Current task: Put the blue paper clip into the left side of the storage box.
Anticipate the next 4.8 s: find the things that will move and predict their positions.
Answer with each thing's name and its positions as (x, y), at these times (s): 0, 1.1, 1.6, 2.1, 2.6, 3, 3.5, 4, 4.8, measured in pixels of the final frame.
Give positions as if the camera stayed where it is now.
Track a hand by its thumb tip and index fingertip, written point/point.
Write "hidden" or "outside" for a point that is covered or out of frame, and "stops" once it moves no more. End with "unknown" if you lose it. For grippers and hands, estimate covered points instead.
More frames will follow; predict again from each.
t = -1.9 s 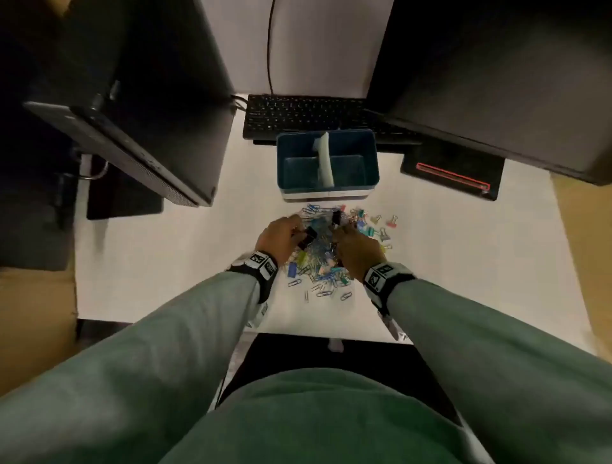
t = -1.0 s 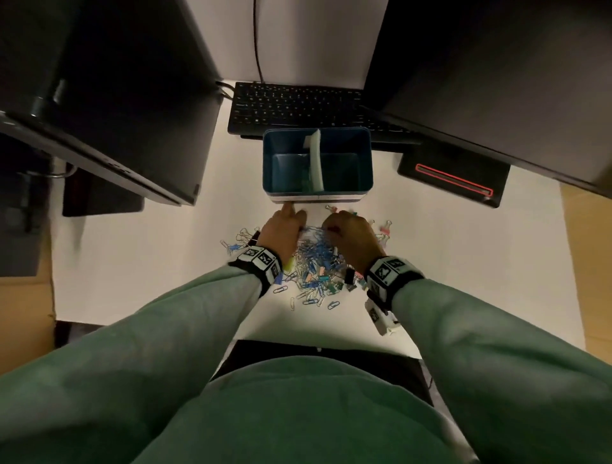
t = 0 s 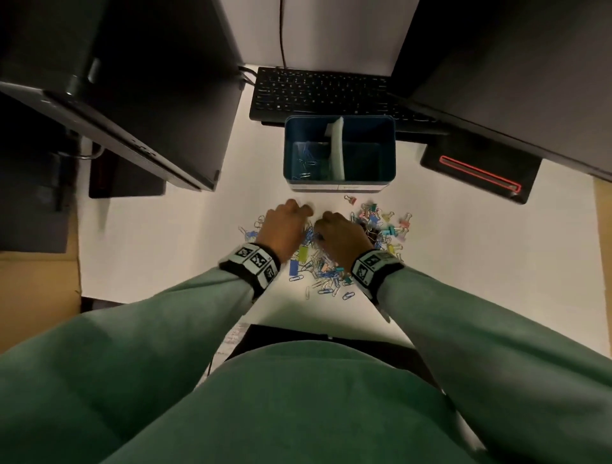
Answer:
large black binder clip: (271, 228) (271, 228) (271, 228) (268, 216) (245, 192) stops
left hand: (301, 233)/(308, 213) (299, 226)/(303, 225) (284, 158)/(288, 155) (254, 211)/(257, 215) (233, 216)/(226, 211) (270, 236)/(265, 235) (280, 237)/(281, 233) (287, 241)/(292, 241) (307, 257)/(301, 246)
right hand: (319, 235)/(319, 228) (322, 161)/(316, 150) (313, 238)/(304, 219) (296, 235)/(294, 224) (289, 215)/(289, 194) (298, 230)/(295, 226) (304, 229)/(303, 225) (317, 240)/(317, 230) (323, 152)/(323, 148)

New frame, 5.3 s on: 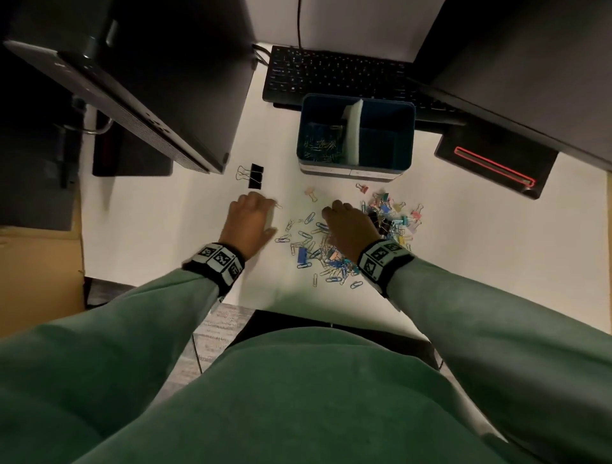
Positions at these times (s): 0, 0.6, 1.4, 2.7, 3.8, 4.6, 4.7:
lime green binder clip: (286, 229) (254, 222) stops
medium blue binder clip: (302, 255) (302, 255) (302, 255) (302, 255) (304, 255) (275, 214) (276, 213)
left hand: (272, 233)/(271, 206) (307, 233)/(308, 231) (313, 212)/(312, 198) (324, 183)/(324, 179) (311, 265)/(304, 243) (287, 218)/(275, 212) (291, 229)/(278, 211)
right hand: (328, 239)/(329, 216) (355, 180)/(354, 178) (330, 233)/(332, 222) (332, 243)/(327, 218) (320, 157)/(316, 149) (348, 250)/(331, 232) (352, 248)/(338, 232)

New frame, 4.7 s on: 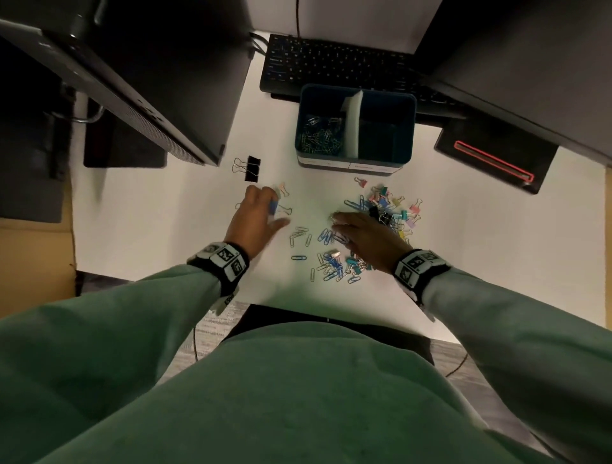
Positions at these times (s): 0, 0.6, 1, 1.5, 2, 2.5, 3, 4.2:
left hand: (288, 223)/(275, 204) (305, 233)/(306, 231) (303, 230)/(305, 231) (334, 217)/(334, 206) (335, 252)/(332, 237) (312, 206)/(311, 175) (319, 259)/(322, 236) (319, 179)/(308, 165)
right hand: (349, 243)/(335, 226) (336, 225)/(335, 229) (344, 136)/(342, 134) (355, 215)/(355, 205) (359, 222)/(355, 228) (351, 140)/(348, 139) (331, 236)/(336, 215) (340, 159)/(340, 152)

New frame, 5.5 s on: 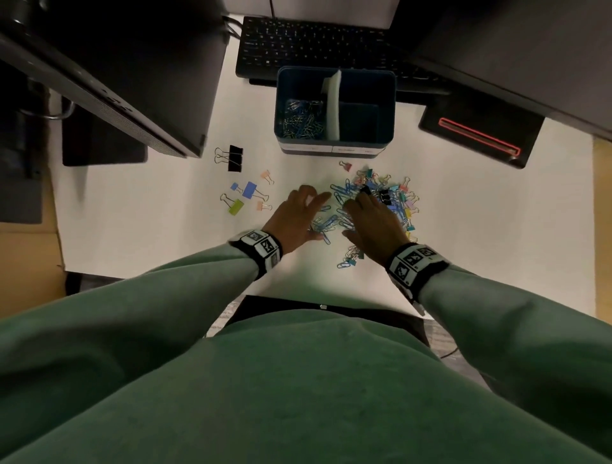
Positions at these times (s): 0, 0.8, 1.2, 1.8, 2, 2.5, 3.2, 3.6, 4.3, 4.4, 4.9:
bunch of blue paper clips: (323, 225) (302, 131) hidden hidden hidden hidden hidden hidden hidden hidden hidden
bunch of blue paper clips: hidden hidden hidden hidden (327, 213) (327, 213) (327, 213) (317, 211) (305, 118) hidden hidden
left hand: (320, 240)/(323, 198) (298, 140)/(296, 136) (302, 190)/(292, 173) (318, 215)/(313, 211) (309, 217)/(309, 214) (291, 125)/(299, 117) (305, 216)/(305, 190) (310, 214)/(308, 213) (299, 136)/(295, 115) (305, 170)/(301, 153) (316, 213)/(316, 215)
right hand: (347, 237)/(349, 213) (329, 120)/(328, 114) (333, 165)/(333, 156) (341, 210)/(339, 212) (345, 208)/(342, 208) (316, 110)/(318, 103) (333, 226)/(340, 202) (328, 216)/(326, 213) (320, 125)/(317, 120) (328, 148)/(328, 141) (334, 224)/(331, 217)

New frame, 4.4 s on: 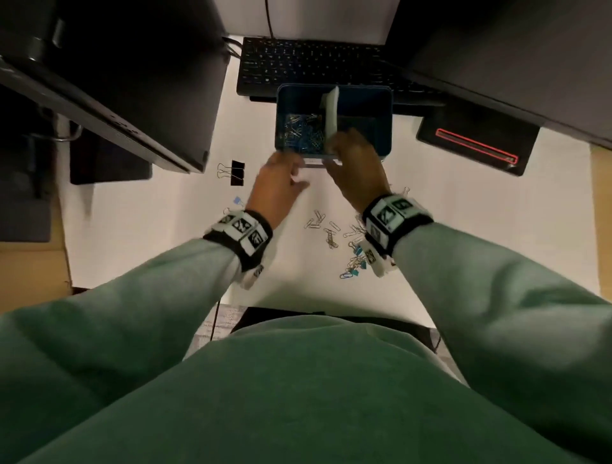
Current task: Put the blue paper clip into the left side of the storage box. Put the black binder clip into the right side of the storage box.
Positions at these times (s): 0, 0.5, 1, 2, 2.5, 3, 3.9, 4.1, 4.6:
left hand: (306, 183)/(302, 167) (317, 224)/(317, 226) (313, 203)/(313, 201) (310, 236)/(312, 235) (286, 124)/(295, 126) (359, 271)/(353, 250) (349, 242)/(351, 240) (353, 242)/(353, 235) (343, 251)/(341, 244)
right hand: (328, 162)/(327, 154) (336, 235)/(333, 228) (333, 201)/(335, 197) (360, 233)/(357, 232) (340, 170)/(339, 169) (361, 205)/(362, 204) (371, 261)/(365, 259) (360, 269)/(361, 259) (367, 235)/(365, 230)

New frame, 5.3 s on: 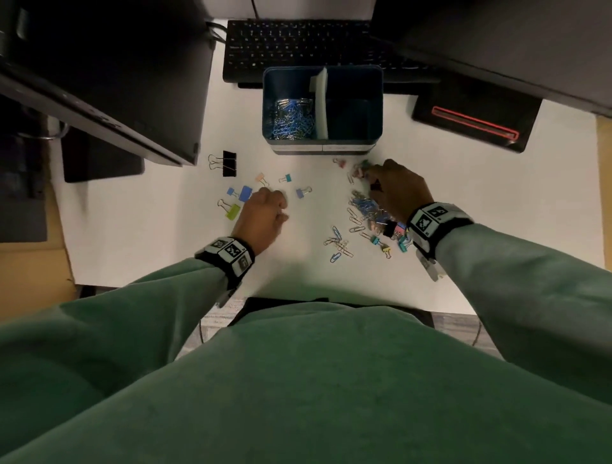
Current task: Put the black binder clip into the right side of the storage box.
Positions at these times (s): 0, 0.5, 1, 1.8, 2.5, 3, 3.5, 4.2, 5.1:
medium black binder clip: (375, 185) hidden hidden hidden (396, 184) (396, 184) (396, 184) (396, 184) hidden
blue paper clip: hidden hidden (349, 204) (349, 204) (344, 199) (346, 187) hidden hidden hidden
left hand: (283, 218)/(282, 210) (349, 200)/(359, 176) (339, 207)/(337, 201) (280, 119)/(287, 120) (327, 210)/(329, 199) (318, 191)/(323, 189) (279, 150)/(278, 130) (340, 239)/(333, 205) (281, 136)/(290, 137)
right hand: (372, 189)/(372, 179) (386, 188)/(387, 177) (378, 217)/(381, 198) (323, 146)/(320, 146) (352, 230)/(352, 199) (353, 199)/(352, 193) (299, 131)/(302, 126) (369, 229)/(371, 207) (315, 112)/(313, 109)

